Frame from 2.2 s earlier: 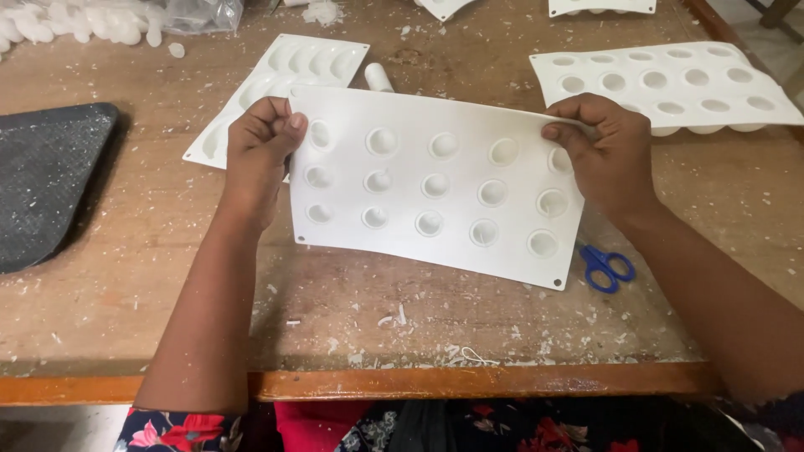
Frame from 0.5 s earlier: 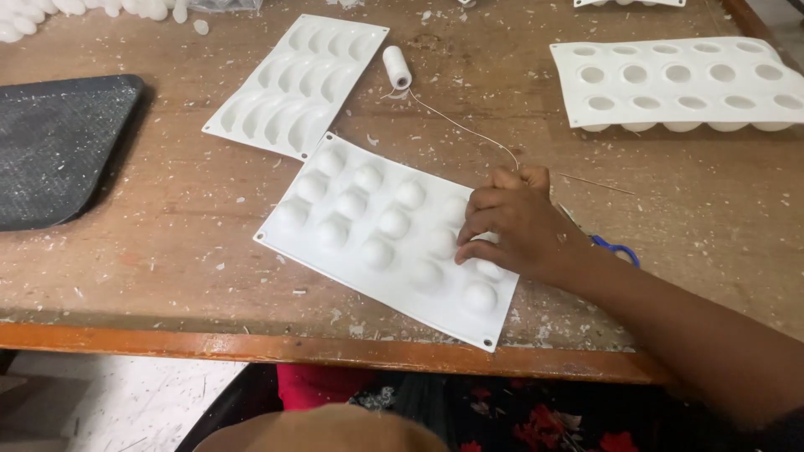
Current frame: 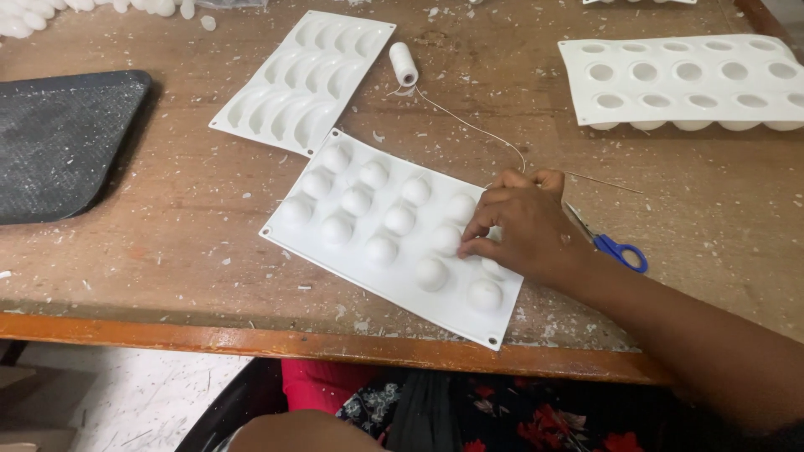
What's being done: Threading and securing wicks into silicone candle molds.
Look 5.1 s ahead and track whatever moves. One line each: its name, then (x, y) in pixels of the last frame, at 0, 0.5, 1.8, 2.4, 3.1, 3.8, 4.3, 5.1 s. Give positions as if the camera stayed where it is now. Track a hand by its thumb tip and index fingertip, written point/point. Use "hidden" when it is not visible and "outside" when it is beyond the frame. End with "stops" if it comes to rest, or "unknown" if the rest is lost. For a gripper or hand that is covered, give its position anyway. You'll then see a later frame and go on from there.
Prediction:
white wick thread: (480, 131) (501, 138) (549, 172) (549, 173) (571, 201) (494, 131) (483, 114) (488, 106)
long metal needle: (605, 183) hidden hidden hidden hidden (476, 145) hidden hidden
right hand: (460, 260)/(472, 246) (513, 178)/(523, 181) (659, 264)/(648, 256) (655, 279)/(642, 273) (644, 271)/(626, 264) (525, 139)/(529, 136) (510, 152)/(518, 150) (509, 135)/(513, 122)

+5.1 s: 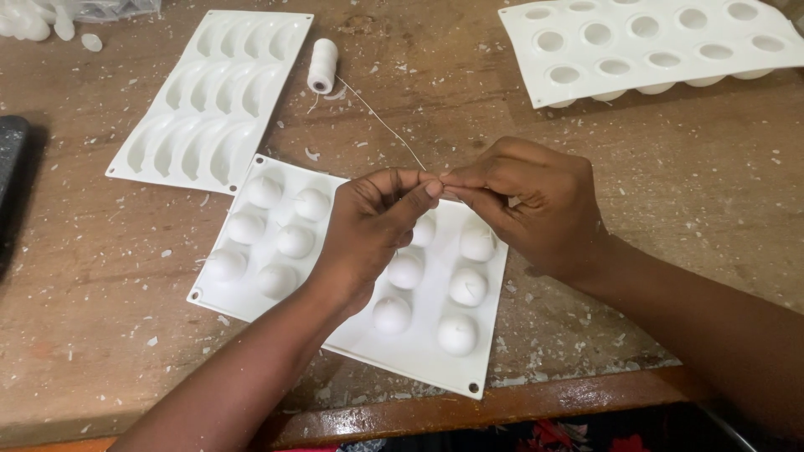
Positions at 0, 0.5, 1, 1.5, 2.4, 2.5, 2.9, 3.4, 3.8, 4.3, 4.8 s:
white wick thread: (418, 163) (423, 169) (419, 167) (416, 167) (415, 168) (415, 169) (417, 170) (406, 158) (390, 135) (434, 188) (428, 184)
long metal needle: hidden (435, 208) (440, 211) (440, 211) (441, 213) (441, 213) (442, 214) (440, 230) (445, 232) (464, 240) (474, 217)
left hand: (433, 190)/(442, 190) (435, 202)/(462, 200) (446, 201)/(467, 219) (448, 200)/(468, 220) (449, 203)/(473, 219) (450, 203)/(474, 217) (452, 208)/(475, 215) (450, 201)/(448, 192) (437, 196)/(440, 177) (422, 186)/(412, 166) (410, 180)/(405, 163)
right hand: (448, 193)/(450, 178) (455, 186)/(454, 176) (454, 194)/(454, 183) (453, 198)/(453, 185) (456, 192)/(453, 185) (457, 193)/(453, 185) (457, 194)/(449, 186) (458, 192)/(453, 193) (457, 190)/(450, 192) (450, 208)/(445, 195) (463, 209)/(445, 192)

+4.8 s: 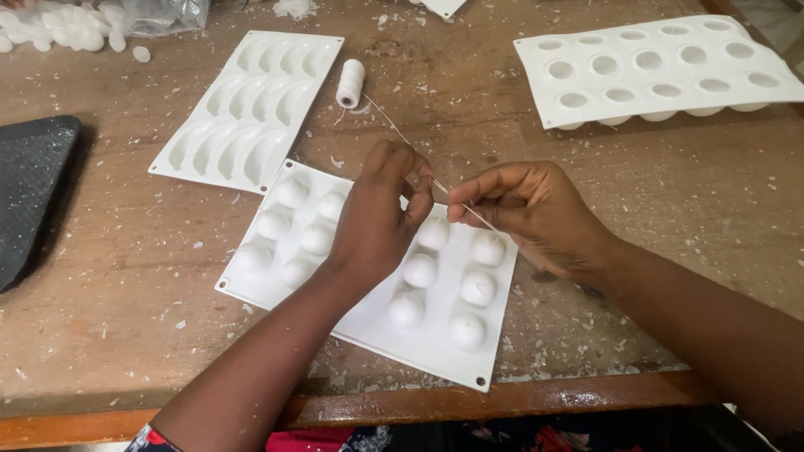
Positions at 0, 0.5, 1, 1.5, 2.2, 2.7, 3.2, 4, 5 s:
white wick thread: (443, 190) (454, 190) (464, 200) (425, 178) (421, 177) (427, 170) (424, 166) (422, 165) (390, 158)
long metal needle: (484, 221) (480, 215) (479, 186) (433, 243) (425, 249) (420, 250) (414, 259) (427, 247) hidden
left hand: (427, 185)/(423, 170) (439, 203)/(435, 185) (445, 218)/(447, 204) (401, 281)/(412, 257) (402, 280)/(412, 256) (413, 280)/(417, 250) (415, 278)/(411, 257) (412, 268)/(421, 256) (391, 233)/(397, 218)
right hand: (474, 213)/(458, 198) (487, 188)/(473, 170) (482, 184)/(481, 186) (459, 215)/(462, 215) (451, 228)/(451, 227) (425, 235)/(425, 230) (423, 252)/(416, 255) (431, 232)/(430, 229) (496, 194)/(482, 191)

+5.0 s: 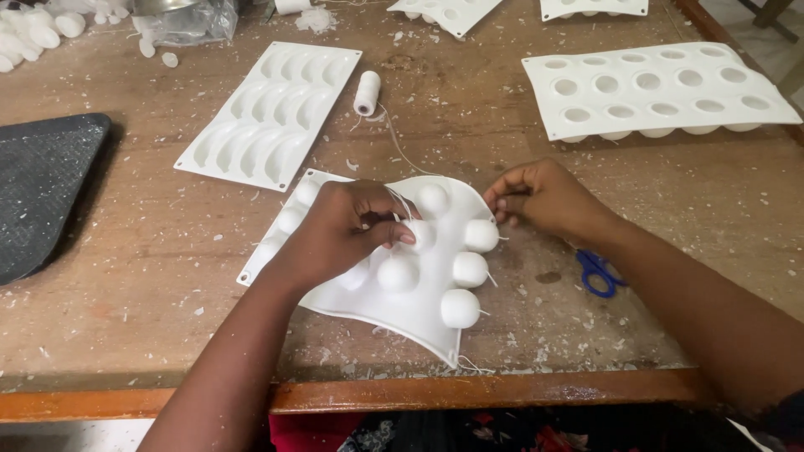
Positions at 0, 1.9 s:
white silicone mold with round cavities: (374, 255) (414, 226)
left hand: (403, 233)/(409, 219) (418, 209)/(399, 145)

